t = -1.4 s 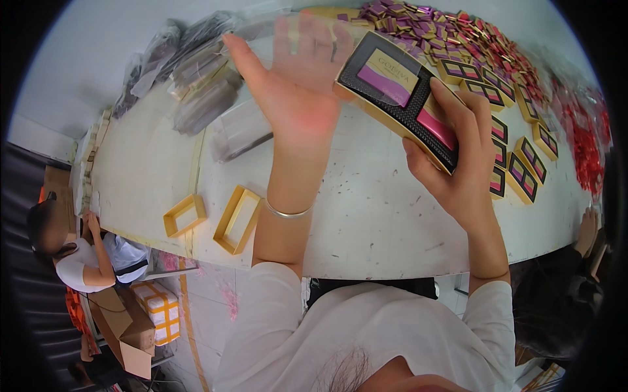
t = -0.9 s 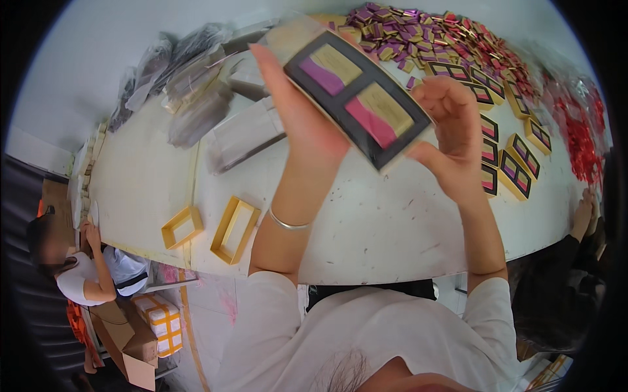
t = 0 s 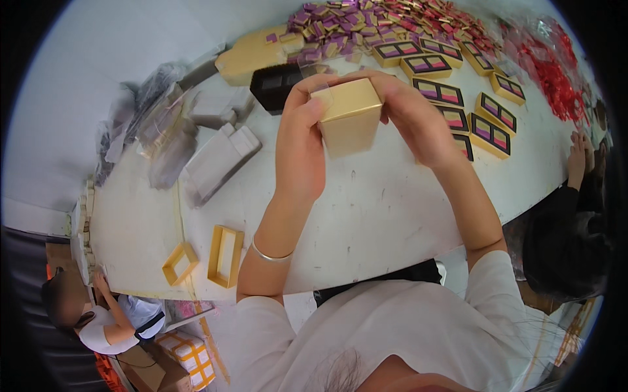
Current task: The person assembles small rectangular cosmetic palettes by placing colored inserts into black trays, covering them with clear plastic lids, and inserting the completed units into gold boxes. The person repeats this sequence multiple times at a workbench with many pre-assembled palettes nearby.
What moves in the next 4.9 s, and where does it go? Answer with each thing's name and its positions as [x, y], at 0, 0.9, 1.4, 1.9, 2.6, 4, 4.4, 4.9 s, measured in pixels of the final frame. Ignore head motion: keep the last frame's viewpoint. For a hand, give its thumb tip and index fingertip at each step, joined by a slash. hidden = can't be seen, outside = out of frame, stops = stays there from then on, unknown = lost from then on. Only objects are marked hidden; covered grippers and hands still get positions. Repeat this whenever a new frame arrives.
gold box with purple and pink inserts: [348, 116] [358, 171] [355, 174] [355, 173] [362, 171] [357, 175] [464, 201] [526, 155]
clear plastic sleeve: [348, 118] [358, 173] [355, 175] [355, 174] [362, 173] [357, 176] [465, 200] [526, 155]
open gold box shell: [226, 256] [226, 256] [226, 256] [226, 256] [226, 256] [226, 256] [226, 256] [305, 225]
left hand: [313, 98]/[330, 78] [341, 180]/[346, 176] [353, 182]/[354, 158] [348, 180]/[360, 161] [345, 181]/[356, 164] [353, 196]/[347, 185] [269, 250]/[244, 199] [306, 247]/[294, 207]
right hand: [385, 81]/[346, 91] [380, 170]/[363, 175] [376, 182]/[356, 166] [383, 181]/[359, 173] [385, 180]/[358, 177] [369, 194]/[362, 183] [452, 219]/[455, 218] [513, 163]/[514, 159]

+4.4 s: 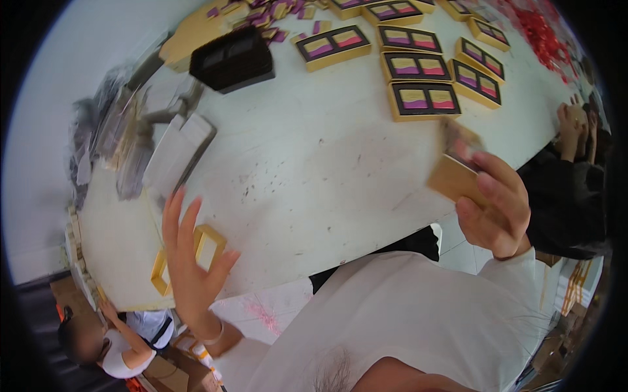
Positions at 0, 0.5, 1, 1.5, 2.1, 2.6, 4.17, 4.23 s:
gold box with purple and pink inserts: [459, 167] [518, 104] stops
clear plastic sleeve: [459, 165] [518, 104] stops
open gold box shell: [206, 248] [276, 213] [316, 189] [322, 184] [311, 211] [318, 205] [332, 144] [328, 143]
black two-slot plastic tray: [228, 50] [228, 50] [228, 50] [211, 49] [319, 190] [318, 186] [332, 141] [330, 140]
left hand: [240, 252]/[199, 203] [283, 235]/[259, 196] [259, 215]/[217, 175] [322, 219]/[296, 171] [307, 218]/[288, 165] [303, 218]/[294, 175] [319, 177]/[299, 132] [319, 177]/[297, 133]
right hand: [445, 188]/[450, 189] [504, 113]/[505, 108] [347, 93]/[328, 75] [235, 49]/[239, 36] [325, 169]/[327, 164] [344, 178]/[335, 148] [316, 25]/[321, 14] [315, 35]/[318, 20]

